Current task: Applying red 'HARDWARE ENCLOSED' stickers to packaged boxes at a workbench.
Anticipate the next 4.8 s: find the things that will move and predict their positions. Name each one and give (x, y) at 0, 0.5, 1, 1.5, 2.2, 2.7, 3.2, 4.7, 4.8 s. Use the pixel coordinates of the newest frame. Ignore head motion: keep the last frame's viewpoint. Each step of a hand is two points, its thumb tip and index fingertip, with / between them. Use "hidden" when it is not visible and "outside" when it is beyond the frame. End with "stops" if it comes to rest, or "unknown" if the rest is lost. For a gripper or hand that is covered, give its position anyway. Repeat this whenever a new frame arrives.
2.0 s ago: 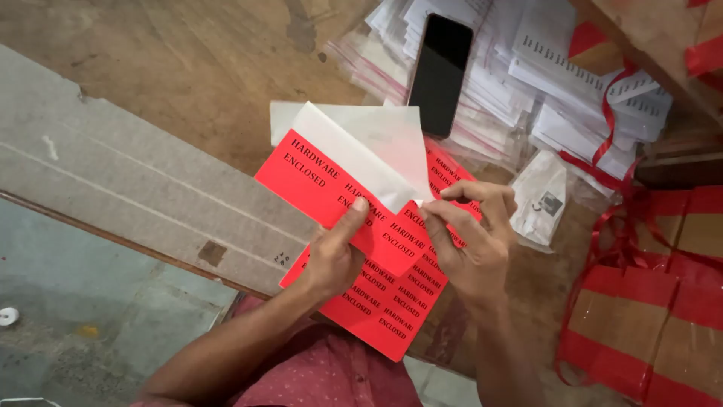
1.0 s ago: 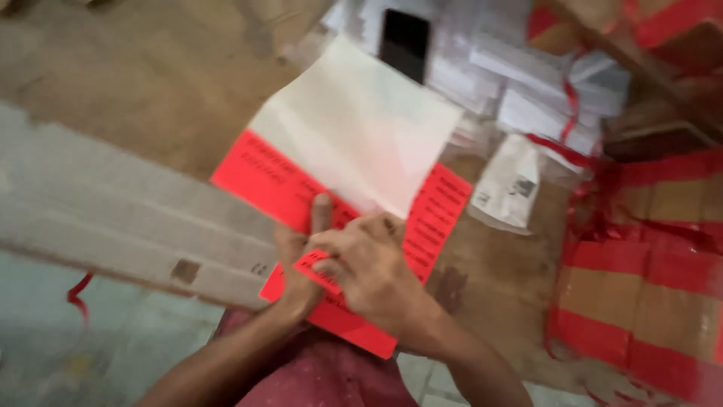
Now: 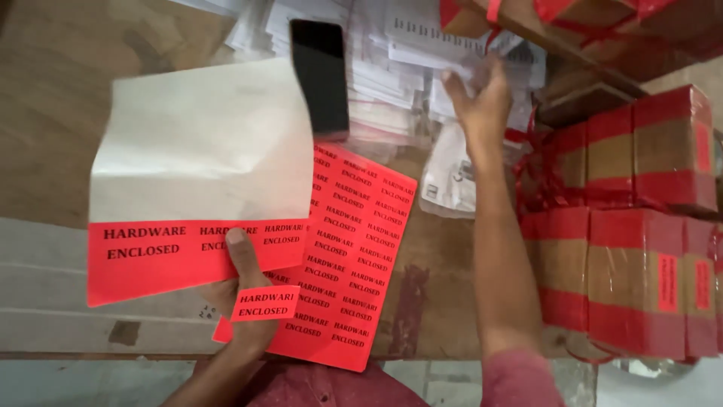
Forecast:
white backing sheet with red stickers: (201, 181) (193, 177) (181, 168) (184, 195) (182, 198) (187, 192) (191, 190) (211, 196) (222, 176)
red HARDWARE ENCLOSED sticker: (265, 303) (263, 306) (266, 295) (265, 309) (386, 256) (380, 251) (382, 250) (405, 238) (483, 215)
small cardboard box with red tape: (465, 18) (449, 44) (415, 226) (344, 254) (359, 249) (356, 243) (359, 242) (382, 228) (463, 204)
left hand: (219, 233)/(256, 259) (201, 213)/(243, 227) (232, 229)/(274, 238) (221, 250)/(260, 249) (227, 240)/(246, 263) (229, 235)/(249, 266) (233, 238)/(256, 266) (233, 232)/(250, 258) (236, 231)/(253, 247)
right hand: (445, 78)/(474, 58) (444, 58)/(480, 41) (437, 282)/(486, 233) (316, 304)/(320, 263) (399, 258)/(401, 267) (392, 250)/(392, 259) (392, 248)/(392, 258) (382, 287)/(409, 214) (435, 257)/(479, 201)

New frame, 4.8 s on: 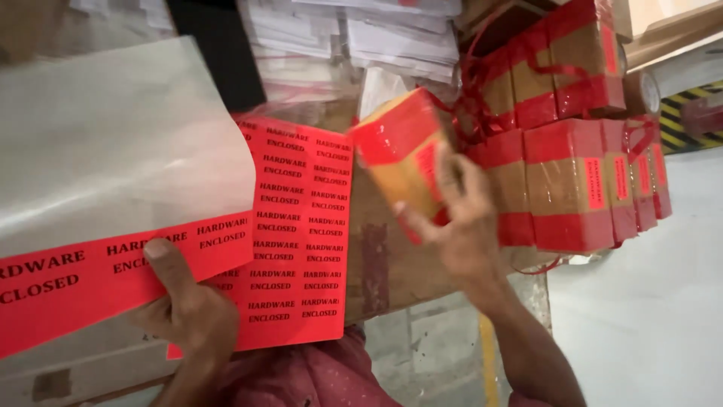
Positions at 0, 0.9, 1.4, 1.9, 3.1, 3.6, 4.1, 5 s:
white backing sheet with red stickers: (119, 187) (116, 175) (119, 173) (133, 173) (83, 212) (9, 234) (0, 229) (42, 200)
red HARDWARE ENCLOSED sticker: (432, 170) (469, 198) stops
small cardboard box with red tape: (409, 162) (456, 202) stops
small cardboard box with red tape: hidden hidden hidden hidden (384, 153) (322, 233) (297, 235) (241, 296)
red HARDWARE ENCLOSED sticker: (223, 233) (228, 233) (229, 236) (228, 237) (210, 242) (168, 231) (169, 225) (169, 248)
red HARDWARE ENCLOSED sticker: (147, 251) (160, 247) (171, 248) (169, 250) (137, 270) (89, 276) (88, 278) (128, 267)
left hand: (156, 249)/(186, 259) (165, 239)/(194, 254) (177, 247)/(191, 246) (175, 247)/(201, 261) (139, 262)/(164, 249) (93, 282)/(113, 255) (87, 287)/(115, 253) (145, 275)/(179, 258)
right hand: (391, 221)/(425, 156) (490, 176)/(642, 146) outside outside (398, 224)/(471, 166) (348, 274)/(393, 219) (337, 258)/(340, 204) (154, 271)/(112, 253)

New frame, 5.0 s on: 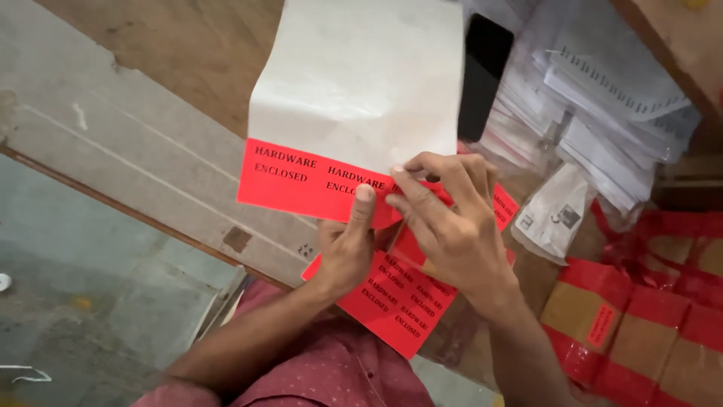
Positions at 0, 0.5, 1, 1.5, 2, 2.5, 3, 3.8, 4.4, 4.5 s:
white backing sheet with red stickers: (352, 107) (344, 102) (361, 108) (345, 100) (332, 101) (345, 104) (327, 103) (332, 110) (346, 103) (346, 101)
red HARDWARE ENCLOSED sticker: (401, 190) (393, 187) (397, 188) (396, 177) (395, 179) (391, 178) (377, 177) (396, 191) (409, 190) (409, 188)
red HARDWARE ENCLOSED sticker: (354, 182) (352, 176) (348, 172) (336, 162) (337, 163) (339, 159) (328, 165) (341, 170) (348, 173) (349, 173)
left hand: (361, 195)/(382, 200) (364, 188)/(382, 191) (355, 181)/(373, 192) (382, 191)/(394, 193) (383, 192)/(394, 195) (400, 204)/(401, 190) (389, 198)/(397, 194) (381, 194)/(390, 188) (378, 200)/(389, 187) (378, 200)/(389, 189)
right hand: (392, 197)/(396, 169) (390, 186)/(396, 172) (423, 197)/(417, 194) (413, 197)/(423, 156) (410, 184)/(426, 163) (406, 185)/(418, 176) (396, 191)/(397, 170) (395, 184)/(389, 175) (388, 187)/(399, 183) (389, 188)/(401, 182)

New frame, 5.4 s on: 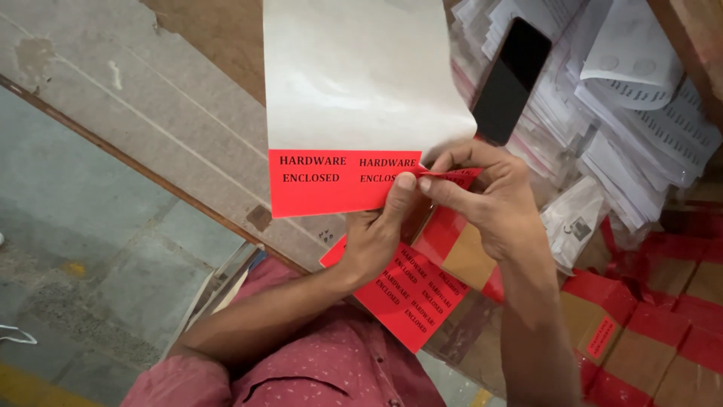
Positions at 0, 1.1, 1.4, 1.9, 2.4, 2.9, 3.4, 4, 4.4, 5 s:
white backing sheet with red stickers: (359, 102) (368, 110) (370, 108) (373, 129) (387, 114) (403, 108) (390, 96) (397, 97) (412, 91) (394, 103)
red HARDWARE ENCLOSED sticker: (450, 176) (458, 176) (462, 177) (461, 192) (469, 182) (463, 188) (460, 176) (467, 178) (470, 184) (478, 180)
red HARDWARE ENCLOSED sticker: (386, 171) (389, 178) (393, 182) (401, 191) (405, 183) (403, 187) (395, 167) (403, 164) (405, 160) (410, 158)
left hand: (403, 180)/(421, 176) (412, 184)/(429, 182) (415, 187)/(427, 192) (424, 195)/(431, 203) (423, 185)/(433, 199) (425, 196)/(431, 202) (413, 181)/(423, 181) (416, 179)/(420, 175) (420, 176)/(424, 172) (412, 180)/(420, 178)
right hand: (426, 184)/(435, 172) (433, 187)/(462, 125) (436, 189)/(465, 133) (445, 198)/(481, 148) (446, 190)/(498, 155) (438, 200)/(491, 161) (436, 186)/(493, 153) (444, 186)/(488, 136) (444, 183)/(491, 131) (451, 188)/(477, 146)

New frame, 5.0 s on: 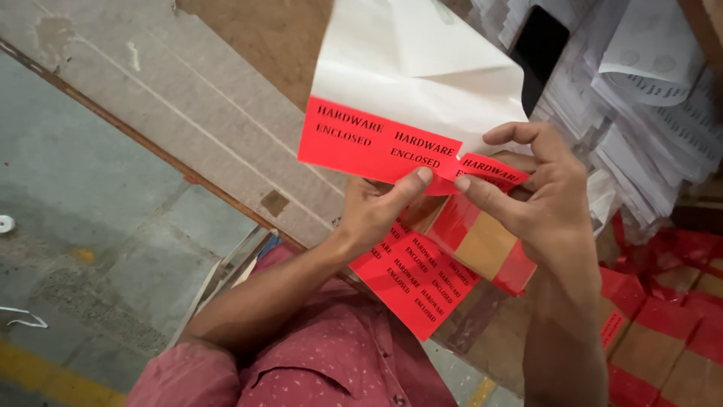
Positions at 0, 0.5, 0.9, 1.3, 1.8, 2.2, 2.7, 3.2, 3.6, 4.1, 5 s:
white backing sheet with red stickers: (407, 93) (404, 104) (413, 94) (412, 90) (416, 89) (383, 86) (390, 85) (374, 98) (397, 86) (371, 102) hidden
red HARDWARE ENCLOSED sticker: (491, 174) (494, 175) (488, 174) (471, 168) (460, 170) (483, 181) (438, 218) (409, 214) (428, 230) (524, 379) outside
red HARDWARE ENCLOSED sticker: (421, 150) (428, 159) (427, 170) (419, 164) (408, 162) (379, 146) (402, 150) (401, 148) (403, 145) (387, 144) hidden
left hand: (423, 173)/(431, 171) (428, 182)/(439, 174) (440, 187)/(446, 170) (438, 173)/(442, 160) (427, 171)/(428, 164) (408, 159)/(411, 150) (418, 154)/(423, 159) (412, 158)/(419, 147) (422, 151)/(425, 166) (416, 151)/(398, 134) (481, 181)/(477, 169)
right hand: (463, 182)/(491, 139) (466, 180)/(469, 163) (468, 181)/(467, 168) (457, 177)/(455, 161) (449, 178)/(446, 159) (464, 186)/(467, 167) (439, 232)/(427, 206) (406, 243)/(416, 169) (434, 251)/(429, 201) (537, 366)/(533, 355) outside

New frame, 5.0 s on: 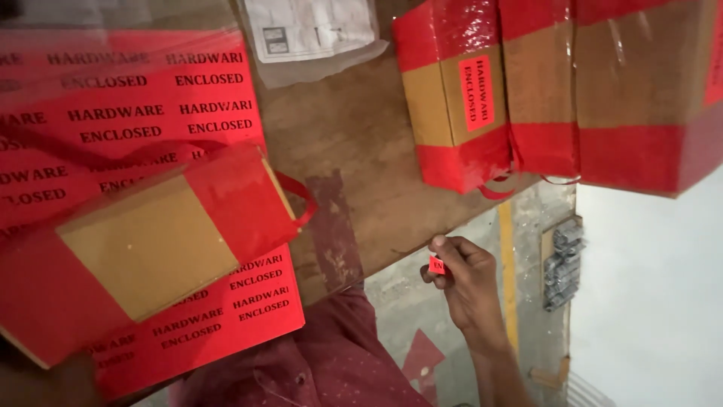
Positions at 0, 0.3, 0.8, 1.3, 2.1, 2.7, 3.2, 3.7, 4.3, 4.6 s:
red HARDWARE ENCLOSED sticker: (437, 265) (437, 270) (448, 247) (452, 245) hidden hidden hidden hidden hidden hidden
red HARDWARE ENCLOSED sticker: hidden hidden hidden hidden outside outside outside outside outside (184, 199)
left hand: (60, 191)/(62, 170) (130, 221)/(128, 210) (121, 236)/(117, 227) (50, 218)/(47, 208) outside (27, 252)/(21, 226) (5, 262)/outside (8, 259)/(11, 236) outside outside
right hand: (441, 239)/(433, 249) (437, 241)/(427, 251) (462, 257)/(474, 226) (445, 239)/(474, 217) (298, 255)/(298, 246) outside outside outside outside (192, 180)/(184, 161)

